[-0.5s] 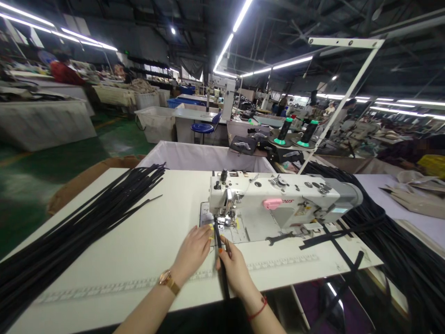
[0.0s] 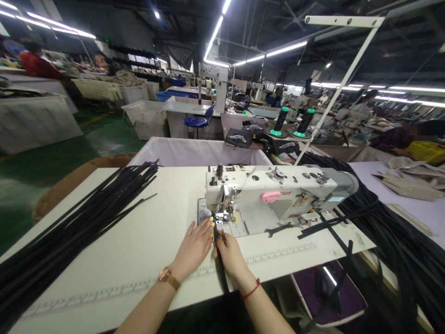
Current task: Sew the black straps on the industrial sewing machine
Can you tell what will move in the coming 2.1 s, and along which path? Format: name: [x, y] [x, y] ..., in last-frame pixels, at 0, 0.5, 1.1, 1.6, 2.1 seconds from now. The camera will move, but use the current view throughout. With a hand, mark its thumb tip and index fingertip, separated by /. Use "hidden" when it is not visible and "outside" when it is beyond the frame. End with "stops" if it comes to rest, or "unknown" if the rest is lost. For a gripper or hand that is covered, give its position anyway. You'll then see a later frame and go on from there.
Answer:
black strap: [219, 255] [219, 256] [219, 255] [219, 245] [216, 234]
small thread snips: [223, 238] [223, 239] [225, 243] [228, 255] hidden
left hand: [211, 237]/[217, 226] [211, 237]/[217, 226] [211, 237]/[216, 226] [206, 213]/[212, 209] unknown
right hand: [219, 241]/[214, 245] [219, 242]/[214, 245] [220, 244]/[214, 244] [224, 255]/[217, 250] [219, 246]/[218, 257]

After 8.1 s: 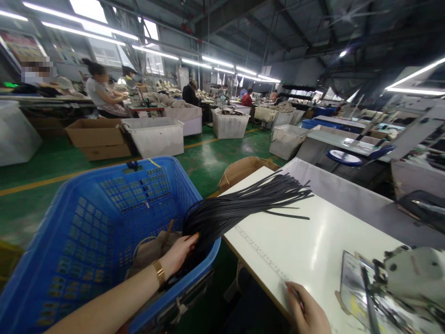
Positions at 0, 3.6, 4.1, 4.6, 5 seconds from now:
bundle of black straps: [222, 210] [221, 220] [231, 212] [237, 213] [235, 214]
left hand: [201, 234]/[201, 242] [191, 266]/[196, 225] [208, 247]/[207, 228] [206, 259]/[206, 246] [209, 259]/[209, 247]

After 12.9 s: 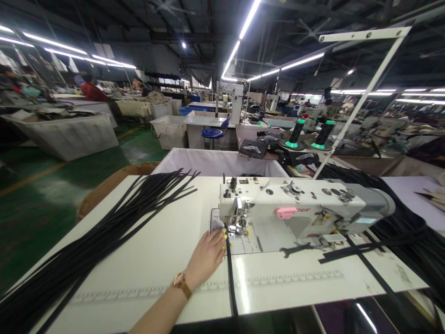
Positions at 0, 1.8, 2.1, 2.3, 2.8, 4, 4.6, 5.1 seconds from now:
black strap: [230, 274] [230, 275] [231, 275] [231, 276] [229, 271] hidden hidden [212, 190]
left hand: [223, 249]/[228, 237] [224, 249]/[229, 238] [224, 249]/[229, 238] [224, 250]/[229, 238] [223, 249]/[228, 238] [224, 248]/[228, 237] [219, 221]/[224, 221] [225, 223]/[227, 221]

